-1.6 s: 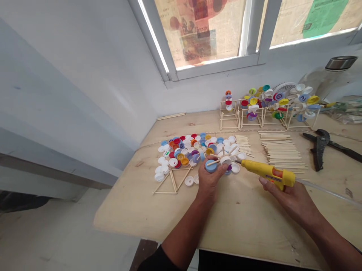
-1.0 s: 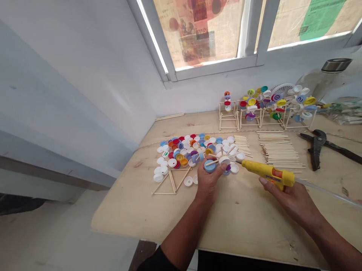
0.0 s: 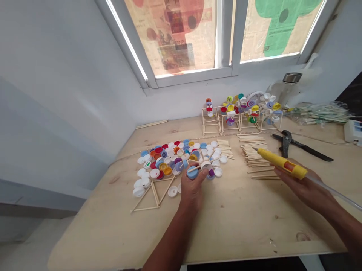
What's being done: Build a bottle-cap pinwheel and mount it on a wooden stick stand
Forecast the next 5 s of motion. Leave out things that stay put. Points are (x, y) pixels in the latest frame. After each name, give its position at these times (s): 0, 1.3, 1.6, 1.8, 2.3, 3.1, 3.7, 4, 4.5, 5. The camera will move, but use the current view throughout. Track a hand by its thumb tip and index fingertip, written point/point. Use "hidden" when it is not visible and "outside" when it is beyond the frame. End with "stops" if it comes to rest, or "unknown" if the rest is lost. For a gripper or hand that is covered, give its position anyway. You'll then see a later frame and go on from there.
bottle-cap pinwheel with stick spokes: (205, 164) (197, 162) (196, 162) (195, 162) (194, 162) (200, 163) (204, 164) stops
white bottle cap: (218, 172) (218, 172) (218, 172) (218, 172) (219, 171) (220, 162) (216, 165) stops
left hand: (208, 169)/(199, 166) (198, 166)/(191, 162) (196, 166)/(189, 162) (195, 166)/(188, 163) (195, 166)/(188, 162) (201, 167)/(194, 163) (205, 167)/(198, 164) stops

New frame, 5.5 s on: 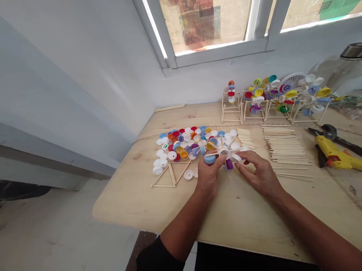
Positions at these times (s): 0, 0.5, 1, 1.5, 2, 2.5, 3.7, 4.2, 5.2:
bottle-cap pinwheel with stick spokes: (224, 154) (224, 154) (225, 154) (225, 154) (226, 154) (228, 156) (242, 158) (235, 160) (216, 150)
white bottle cap: (236, 157) (236, 158) (237, 158) (238, 158) (238, 158) (240, 159) (225, 157) (219, 160) (202, 153)
left hand: (226, 156)/(219, 153) (226, 157)/(219, 153) (227, 157)/(219, 153) (227, 158)/(220, 153) (228, 158)/(219, 153) (231, 160)/(221, 155) (242, 169)/(235, 156) (240, 165)/(233, 159) (216, 153)/(212, 149)
right hand: (237, 164)/(232, 158) (236, 164)/(232, 158) (237, 163)/(234, 159) (238, 163)/(234, 159) (239, 163)/(234, 158) (252, 154)/(247, 151) (247, 157)/(244, 147) (242, 161)/(237, 151) (246, 158)/(242, 163)

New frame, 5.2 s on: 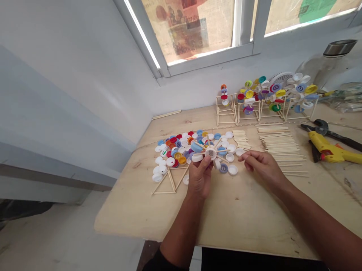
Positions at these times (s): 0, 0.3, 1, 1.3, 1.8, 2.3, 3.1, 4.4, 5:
bottle-cap pinwheel with stick spokes: (210, 153) (214, 155) (212, 154) (212, 154) (214, 157) (238, 175) (224, 166) (215, 156) (210, 153)
white bottle cap: (197, 157) (200, 159) (198, 158) (199, 158) (202, 159) (223, 168) (212, 162) (203, 158) (198, 158)
white bottle cap: (232, 170) (231, 168) (250, 168) (258, 158) (244, 171) stops
left hand: (211, 156)/(207, 153) (213, 158)/(211, 153) (211, 157)/(207, 153) (212, 157)/(208, 153) (213, 160)/(213, 156) (234, 177)/(239, 168) (224, 169)/(225, 163) (214, 158)/(211, 155) (210, 156)/(207, 153)
right hand: (241, 158)/(238, 164) (232, 171)/(222, 160) (249, 149)/(244, 152) (256, 144)/(252, 146) (236, 164)/(238, 168) (235, 161)/(236, 167) (253, 158)/(247, 152) (288, 132)/(282, 136) (233, 182)/(224, 176)

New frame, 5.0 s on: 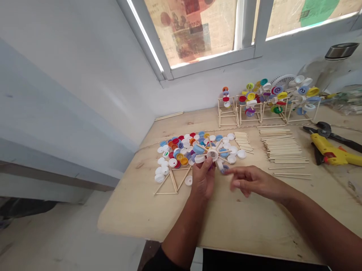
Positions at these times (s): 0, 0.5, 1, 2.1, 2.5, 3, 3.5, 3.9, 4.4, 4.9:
bottle-cap pinwheel with stick spokes: (212, 154) (210, 154) (208, 153) (214, 156) (214, 156) (216, 156) (223, 160) (225, 161) (234, 164) (235, 166)
white bottle cap: (200, 159) (198, 159) (195, 159) (200, 159) (201, 159) (202, 159) (208, 162) (212, 163) (218, 167) (220, 170)
lavender-blue bottle cap with logo: (225, 170) (225, 170) (225, 170) (225, 170) (224, 173) (240, 159) (242, 163) stops
left hand: (212, 157)/(209, 155) (209, 156)/(206, 154) (207, 157)/(203, 152) (213, 158)/(211, 154) (214, 158)/(212, 155) (216, 160)/(212, 154) (224, 164)/(218, 156) (228, 166)/(221, 154) (236, 170)/(231, 162) (237, 172)/(231, 163)
right hand: (235, 184)/(226, 177) (337, 122)/(336, 121) (267, 150)/(261, 142) (232, 172)/(228, 171) (228, 172)/(228, 177) (243, 163)/(242, 164) (245, 162)/(243, 161) (241, 170)/(234, 158) (238, 171)/(236, 162) (239, 171)/(237, 167)

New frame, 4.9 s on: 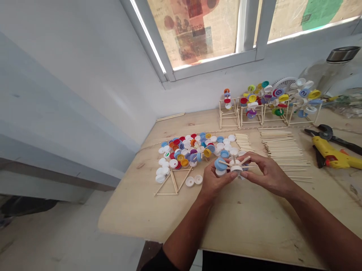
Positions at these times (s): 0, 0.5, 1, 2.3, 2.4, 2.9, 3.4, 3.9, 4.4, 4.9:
yellow hot glue gun: (330, 153) (330, 153) (330, 153) (302, 160) (286, 170) (278, 179) (276, 179) stops
bottle-cap pinwheel with stick spokes: (236, 168) (234, 166) (235, 168) (227, 162) stops
left hand: (238, 174)/(232, 165) (237, 171)/(229, 164) (238, 171)/(229, 164) (231, 166)/(223, 160) stops
right hand: (240, 172)/(238, 169) (249, 163)/(242, 159) outside/(346, 152) (290, 165)/(282, 165) (277, 175)/(268, 175) (266, 185)/(263, 182) (265, 183)/(263, 186) stops

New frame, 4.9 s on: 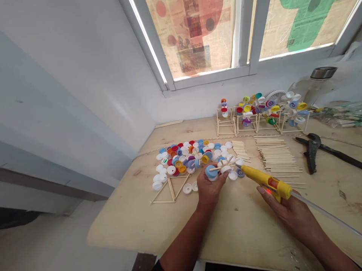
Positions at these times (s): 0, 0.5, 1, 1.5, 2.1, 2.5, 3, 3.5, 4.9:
yellow hot glue gun: (269, 182) (266, 184) (266, 185) (307, 170) (323, 161) stops
bottle-cap pinwheel with stick spokes: (225, 169) (225, 168) (224, 168) (224, 168) (223, 167) (223, 166) (221, 166) (218, 165) (221, 167)
lavender-blue bottle cap with logo: (240, 173) (240, 173) (240, 173) (240, 173) (240, 173) (240, 173) (240, 173) (240, 173) (240, 163)
left hand: (227, 171)/(220, 166) (227, 172)/(220, 166) (227, 173)/(219, 167) (226, 171)/(218, 165) (225, 170)/(217, 165) (226, 170)/(218, 165) (224, 168)/(215, 163) (220, 167)/(213, 163) (226, 168)/(218, 165)
right hand: (258, 187)/(261, 192) (256, 190)/(258, 194) (256, 191)/(258, 194) (297, 177)/(302, 177) (338, 171)/(326, 163) (337, 169)/(322, 157) (289, 161)/(291, 162) (242, 164)/(242, 166) (244, 165)/(240, 165)

